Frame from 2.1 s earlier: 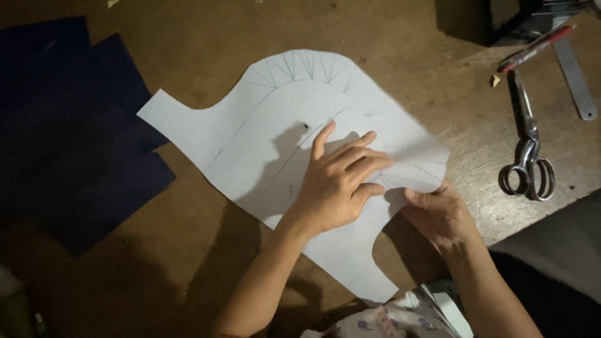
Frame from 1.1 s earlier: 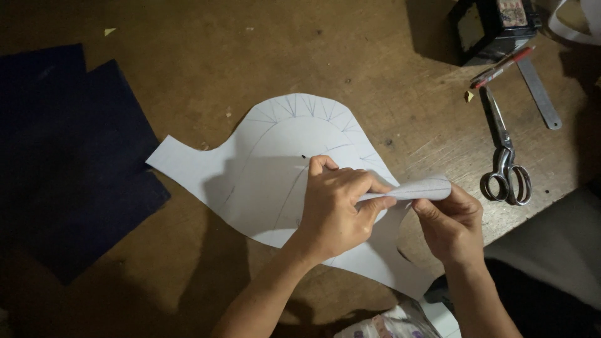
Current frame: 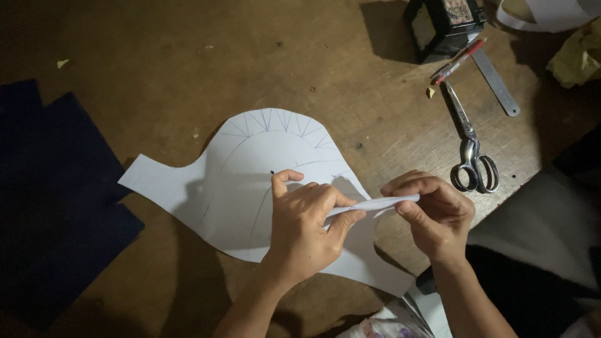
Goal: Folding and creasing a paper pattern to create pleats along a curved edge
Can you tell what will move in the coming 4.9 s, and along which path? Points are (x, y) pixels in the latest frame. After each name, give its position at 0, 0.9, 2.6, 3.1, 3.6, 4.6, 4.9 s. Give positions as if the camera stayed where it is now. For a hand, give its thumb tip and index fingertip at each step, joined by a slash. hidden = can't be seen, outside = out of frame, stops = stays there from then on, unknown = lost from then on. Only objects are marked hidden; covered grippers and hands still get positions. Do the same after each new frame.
white paper pattern: (277, 195) (266, 205) (236, 158) (240, 164) (243, 163) (241, 168) (243, 162)
steel ruler: (492, 77) (492, 77) (492, 77) hidden hidden (440, 215) (453, 184)
left hand: (364, 210)/(347, 209) (366, 212)/(355, 211) (315, 193)/(320, 177) (316, 193)/(321, 177) (317, 193)/(327, 179) (304, 193)/(315, 191) (313, 195)/(327, 174)
right hand: (394, 204)/(399, 196) (406, 211)/(409, 200) (376, 157)/(388, 147) unknown

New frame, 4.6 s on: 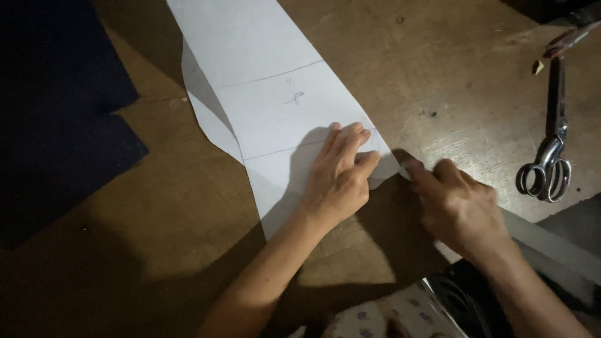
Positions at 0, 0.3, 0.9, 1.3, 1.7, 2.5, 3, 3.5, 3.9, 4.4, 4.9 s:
white paper pattern: (280, 108) (282, 101) (282, 96) (305, 129) (299, 156) (301, 157) (308, 156) (298, 159) (293, 161) (281, 151) (213, 143)
steel ruler: (507, 223) (533, 192) (489, 173) stops
left hand: (353, 159)/(366, 161) (357, 162)/(384, 142) (400, 145)/(405, 152) (389, 191)/(393, 193) (413, 193)/(419, 170) (414, 194)/(415, 180) (417, 197)/(418, 187) (415, 203)/(413, 188) (413, 193)/(405, 192) (407, 179)/(403, 191) (395, 182)/(389, 187)
right hand: (428, 189)/(409, 165) (455, 118)/(453, 86) (425, 197)/(413, 212) (405, 197)/(394, 185) (411, 196)/(408, 167) (427, 197)/(445, 185) (430, 202)/(448, 198) (448, 209)/(462, 206) (444, 214)/(461, 208) (432, 201)/(450, 198) (398, 190)/(408, 188)

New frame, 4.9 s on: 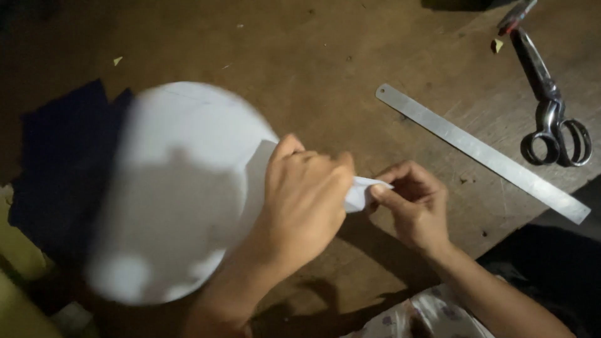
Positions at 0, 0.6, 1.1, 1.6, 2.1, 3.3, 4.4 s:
white paper pattern: (207, 183) (258, 161) (272, 156) (270, 153) (275, 154) (274, 158) (280, 176)
steel ruler: (480, 152) (480, 152) (480, 152) (489, 153) (494, 205) (494, 148) (486, 155)
left hand: (347, 180)/(344, 186) (348, 167)/(354, 157) (360, 182)/(359, 169) (366, 192)/(364, 173) (348, 192)/(352, 187) (359, 185)/(366, 156) (348, 176)/(347, 156)
right hand: (370, 188)/(381, 185) (377, 195)/(387, 186) (396, 207)/(388, 198) (418, 125)/(416, 97) (403, 176)/(394, 162) (418, 114)/(401, 93) (380, 191)/(374, 165)

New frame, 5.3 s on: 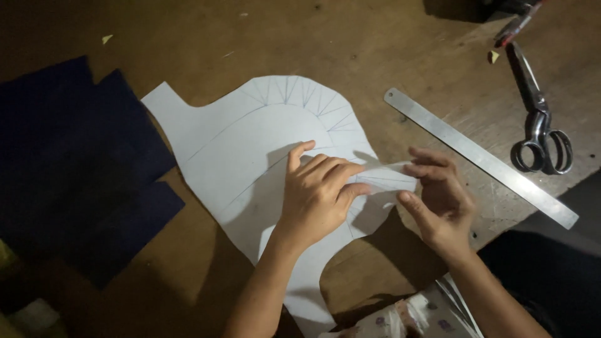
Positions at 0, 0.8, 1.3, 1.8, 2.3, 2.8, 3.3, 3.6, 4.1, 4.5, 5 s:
white paper pattern: (277, 178) (280, 178) (278, 181) (275, 182) (239, 158) (256, 168) (258, 165) (256, 165) (257, 162) (259, 167) (239, 160)
steel ruler: (480, 158) (480, 158) (480, 158) (480, 158) (480, 158) (480, 158) (480, 158) (486, 157) (473, 211) (506, 232) (486, 164)
left hand: (376, 186)/(362, 170) (380, 190)/(365, 174) (369, 182)/(363, 182) (363, 175)/(358, 185) (352, 175)/(354, 165) (353, 164)/(356, 164) (348, 194)/(367, 176) (346, 196)/(364, 173) (342, 195)/(349, 188) (345, 189)/(350, 180) (340, 166)/(346, 157)
right hand: (396, 193)/(414, 169) (400, 188)/(408, 184) (404, 190)/(410, 188) (400, 186)/(406, 186) (376, 186)/(382, 185) (383, 184)/(383, 185) (417, 157)/(409, 156) (423, 127)/(427, 111) (385, 182)/(366, 163) (418, 201)/(393, 176) (409, 121)/(389, 107)

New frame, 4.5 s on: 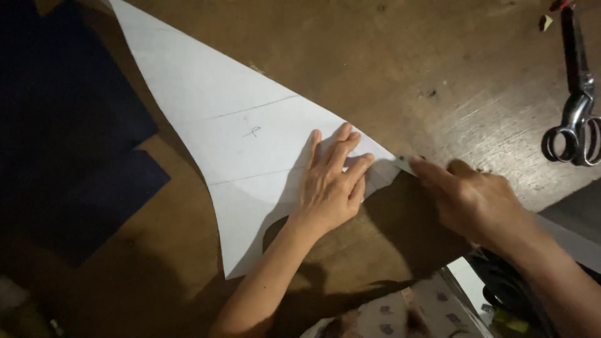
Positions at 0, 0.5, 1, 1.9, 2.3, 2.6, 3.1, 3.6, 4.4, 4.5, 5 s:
white paper pattern: (263, 141) (240, 131) (314, 123) (291, 159) (289, 159) (290, 159) (292, 160) (291, 160) (295, 161) (291, 160) (288, 162)
steel ruler: (521, 223) (516, 152) (506, 155) stops
left hand: (360, 171)/(367, 162) (356, 144)/(364, 134) (413, 175)/(406, 183) (404, 173)/(401, 148) (406, 178)/(404, 159) (409, 180)/(405, 160) (410, 180)/(403, 159) (411, 175)/(401, 160) (401, 178)/(392, 172) (400, 177)/(389, 173) (395, 170)/(386, 175)
right hand: (436, 187)/(412, 159) (444, 98)/(425, 80) (416, 183)/(416, 161) (433, 171)/(454, 138) (431, 170)/(439, 157) (434, 164)/(440, 158) (437, 166)/(439, 157) (429, 168)/(440, 163) (435, 170)/(444, 169) stops

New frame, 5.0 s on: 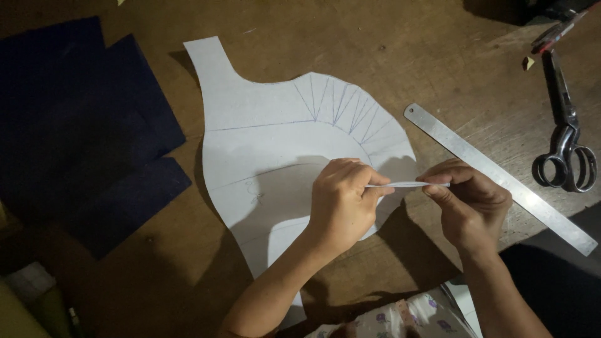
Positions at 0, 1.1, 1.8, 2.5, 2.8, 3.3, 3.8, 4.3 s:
white paper pattern: (296, 172) (274, 144) (273, 140) (268, 137) (271, 140) (265, 141) (274, 173) (328, 165)
steel ruler: (500, 178) (500, 178) (508, 181) (483, 223) (510, 261) (532, 177) (540, 178) (540, 178)
left hand: (390, 184)/(381, 187) (375, 170)/(369, 170) (376, 184)/(367, 174) (361, 180)/(359, 177) (371, 176)/(360, 177) (362, 157)/(368, 151) (391, 198)/(397, 205) (403, 224)/(404, 229)
right hand: (423, 186)/(432, 185) (401, 199)/(396, 192) (439, 139)/(449, 129) (405, 184)/(379, 157) (425, 221)/(403, 189) (446, 126)/(439, 103) (441, 195)/(383, 206) (427, 219)/(422, 191)

